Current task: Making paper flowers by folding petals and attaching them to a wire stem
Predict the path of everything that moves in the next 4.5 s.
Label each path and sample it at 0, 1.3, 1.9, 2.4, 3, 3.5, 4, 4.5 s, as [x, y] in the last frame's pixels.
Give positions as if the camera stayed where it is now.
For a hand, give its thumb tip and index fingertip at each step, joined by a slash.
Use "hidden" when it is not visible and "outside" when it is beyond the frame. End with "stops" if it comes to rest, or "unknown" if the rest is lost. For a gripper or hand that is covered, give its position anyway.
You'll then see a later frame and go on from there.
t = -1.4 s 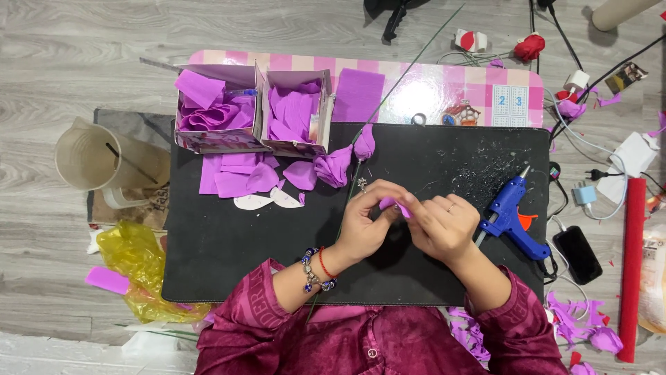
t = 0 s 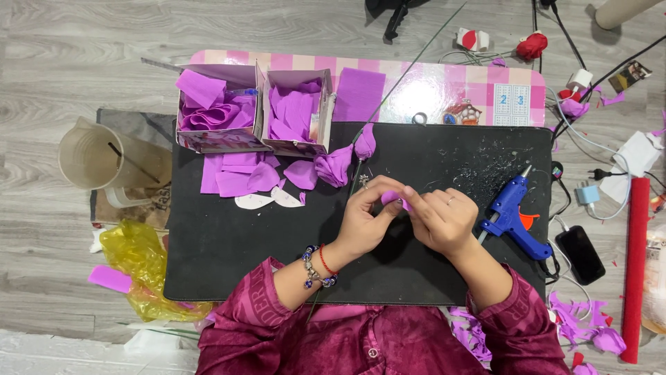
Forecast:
purple crepe paper petal: [394, 200] [404, 213] [402, 211] [400, 204] [407, 213] [402, 201] stops
blue-handled metal tool: hidden [452, 227] [454, 215] [456, 206] [457, 222] [460, 216] stops
left hand: [406, 199]/[408, 198] [410, 211]/[412, 206] [407, 204]/[411, 206] [406, 196]/[410, 196] [411, 210]/[416, 209] [407, 196]/[411, 194] stops
right hand: [410, 206]/[404, 186] [433, 215]/[410, 201] [424, 214]/[406, 198] [444, 207]/[446, 172] [432, 220]/[410, 203] [445, 218]/[443, 191] [433, 211]/[417, 205] [443, 215]/[438, 194]

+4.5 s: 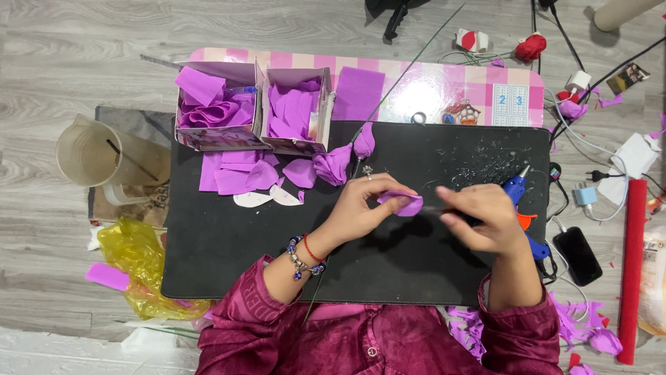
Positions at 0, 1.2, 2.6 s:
right hand: [442, 213]/[437, 191] [430, 210]/[413, 203] [434, 218]/[418, 206]

